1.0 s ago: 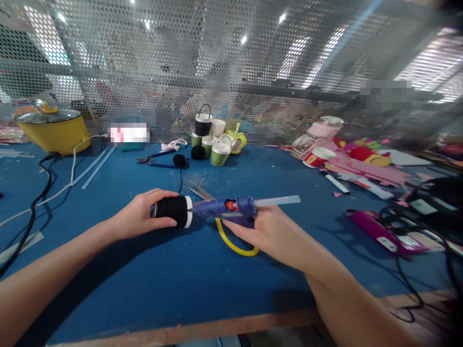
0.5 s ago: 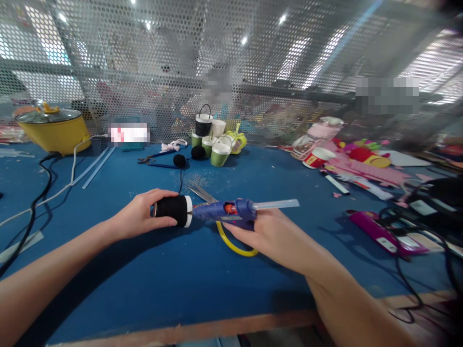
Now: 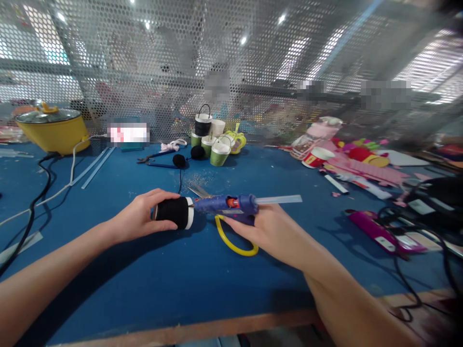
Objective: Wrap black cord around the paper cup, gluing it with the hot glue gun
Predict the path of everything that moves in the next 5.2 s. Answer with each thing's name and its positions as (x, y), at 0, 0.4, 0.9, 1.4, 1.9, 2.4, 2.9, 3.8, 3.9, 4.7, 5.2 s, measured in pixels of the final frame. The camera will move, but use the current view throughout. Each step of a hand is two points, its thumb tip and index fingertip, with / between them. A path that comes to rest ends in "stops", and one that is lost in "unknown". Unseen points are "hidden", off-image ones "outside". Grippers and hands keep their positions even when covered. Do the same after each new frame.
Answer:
paper cup wrapped in black cord: (175, 212) (177, 215) (177, 214) (177, 215) (175, 213) (173, 209) (175, 209) (177, 211) (177, 211) (185, 224) (182, 223)
blue hot glue gun: (229, 204) (227, 200) (229, 200) (226, 199) (228, 201) (228, 205) (229, 202) (227, 187) (232, 177) (239, 188) (239, 188)
left hand: (175, 224)/(180, 198) (177, 229)/(184, 201) (176, 227)/(183, 201) (177, 228)/(184, 202) (178, 223)/(180, 199) (176, 212)/(175, 194) (177, 219)/(178, 195) (178, 223)/(182, 198) (178, 221)/(181, 196) (181, 236)/(193, 210) (182, 232)/(187, 205)
right hand: (227, 217)/(235, 229) (225, 210)/(239, 225) (226, 210)/(236, 222) (223, 209)/(227, 216) (225, 211)/(237, 227) (225, 216)/(243, 233) (226, 212)/(235, 225) (220, 201)/(230, 207) (225, 190)/(230, 189) (182, 193)/(183, 208) (199, 181)/(203, 187)

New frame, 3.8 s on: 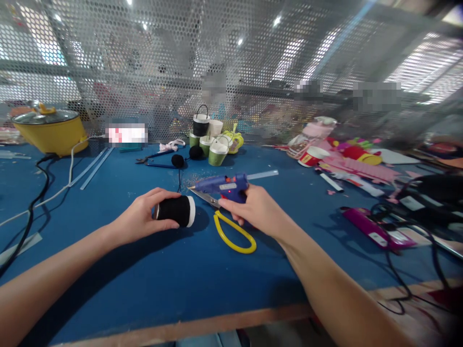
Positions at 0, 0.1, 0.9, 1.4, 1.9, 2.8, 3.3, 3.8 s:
paper cup wrapped in black cord: (176, 210) (176, 210) (184, 222) (181, 222) (183, 226) (184, 220) stops
blue hot glue gun: (225, 186) (230, 177) (237, 186) stops
left hand: (178, 223)/(181, 197) (177, 221)/(180, 196) (181, 235)/(192, 209) (181, 231)/(186, 204) (182, 241)/(189, 209) (182, 237)/(191, 205) (183, 236)/(189, 201) (182, 234)/(189, 202)
right hand: (219, 200)/(228, 206) (223, 189)/(228, 188) (181, 192)/(182, 208) (198, 181)/(202, 186) (193, 187)/(197, 193) (193, 192)/(198, 197) stops

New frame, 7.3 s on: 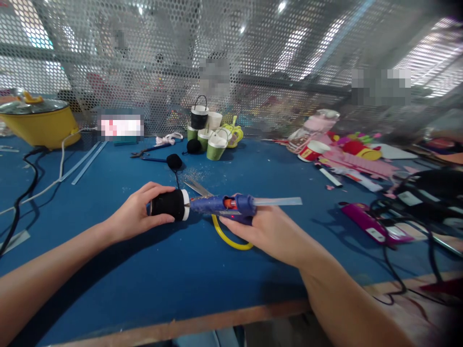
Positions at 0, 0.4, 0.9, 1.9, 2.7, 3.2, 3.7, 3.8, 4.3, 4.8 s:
paper cup wrapped in black cord: (170, 204) (171, 205) (173, 208) (172, 207) (169, 203) (173, 207) (174, 208) (172, 205) (174, 209) (180, 215)
blue hot glue gun: (226, 205) (228, 205) (227, 197) (226, 197) (225, 204) (227, 196) (224, 190) (226, 184) (231, 175) (236, 183)
left hand: (173, 216)/(175, 191) (173, 216)/(177, 192) (172, 220)/(179, 195) (173, 219)/(178, 195) (173, 214)/(174, 190) (173, 219)/(178, 195) (173, 221)/(180, 195) (174, 218)/(178, 192) (174, 220)/(181, 194) (172, 224)/(188, 206)
right hand: (224, 216)/(229, 224) (225, 216)/(234, 227) (224, 208)/(226, 216) (224, 208)/(227, 217) (223, 216)/(235, 228) (223, 208)/(226, 217) (218, 202)/(228, 212) (218, 198)/(231, 208) (229, 174)/(237, 187) (172, 184)/(171, 201)

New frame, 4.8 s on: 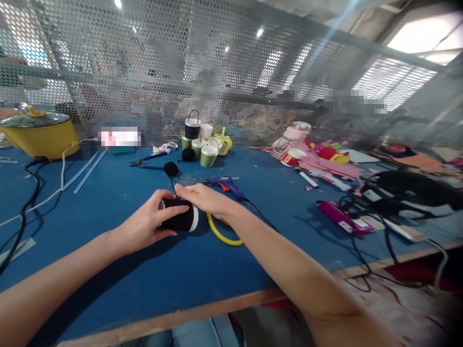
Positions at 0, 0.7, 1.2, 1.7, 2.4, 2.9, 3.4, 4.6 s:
paper cup wrapped in black cord: (179, 216) (179, 216) (178, 218) (181, 219) (180, 215) (179, 213) (175, 206) (178, 221)
left hand: (173, 225)/(187, 207) (180, 229)/(183, 195) (179, 227)/(180, 201) (180, 233)/(184, 204) (179, 231)/(183, 200) (180, 227)/(181, 198) (176, 220)/(177, 192) (180, 233)/(185, 198)
right hand: (173, 188)/(171, 204) (187, 190)/(189, 187) (193, 182)/(193, 176) (189, 188)/(188, 183) (185, 195)/(185, 191) (185, 196)/(183, 194) (197, 180)/(200, 197) (192, 170)/(174, 189)

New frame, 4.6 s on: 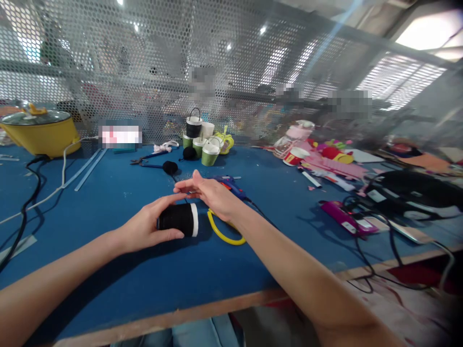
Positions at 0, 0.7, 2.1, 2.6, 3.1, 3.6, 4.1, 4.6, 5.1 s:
paper cup wrapped in black cord: (179, 220) (176, 217) (168, 206) (168, 205) (169, 207) (171, 208) (168, 205) (168, 206) (170, 208)
blue hot glue gun: (226, 184) (224, 181) (217, 198) (216, 199) (216, 194) (215, 194) (215, 201) (216, 195) (213, 191)
left hand: (181, 233)/(186, 197) (180, 228)/(182, 202) (172, 216)/(173, 194) (172, 216)/(174, 194) (172, 218)/(175, 196) (173, 219)/(176, 196) (171, 215)/(172, 193) (173, 216)/(173, 194) (173, 219)/(177, 197)
right hand: (193, 168)/(174, 188) (230, 185)/(234, 186) (215, 210)/(226, 218) (216, 210)/(221, 216) (214, 204)/(227, 216) (214, 204)/(229, 215) (215, 212)/(229, 222) (213, 206)/(222, 216) (212, 201)/(221, 211)

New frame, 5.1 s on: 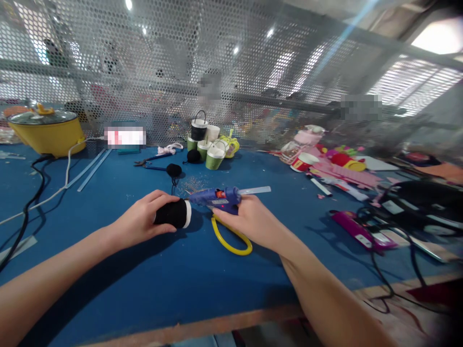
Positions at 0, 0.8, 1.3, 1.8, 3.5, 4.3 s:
paper cup wrapped in black cord: (173, 213) (171, 210) (170, 208) (169, 207) (180, 215) (180, 220)
blue hot glue gun: (218, 198) (221, 202) (220, 205) (218, 210) hidden hidden
left hand: (176, 225)/(180, 201) (175, 221)/(176, 198) (174, 219)/(174, 196) (174, 217)/(173, 195) (177, 228)/(188, 205) (182, 230)/(182, 204)
right hand: (216, 208)/(226, 219) (217, 213)/(226, 223) (217, 217)/(231, 229) (218, 220)/(232, 231) (201, 179)/(202, 195) (197, 173)/(200, 183)

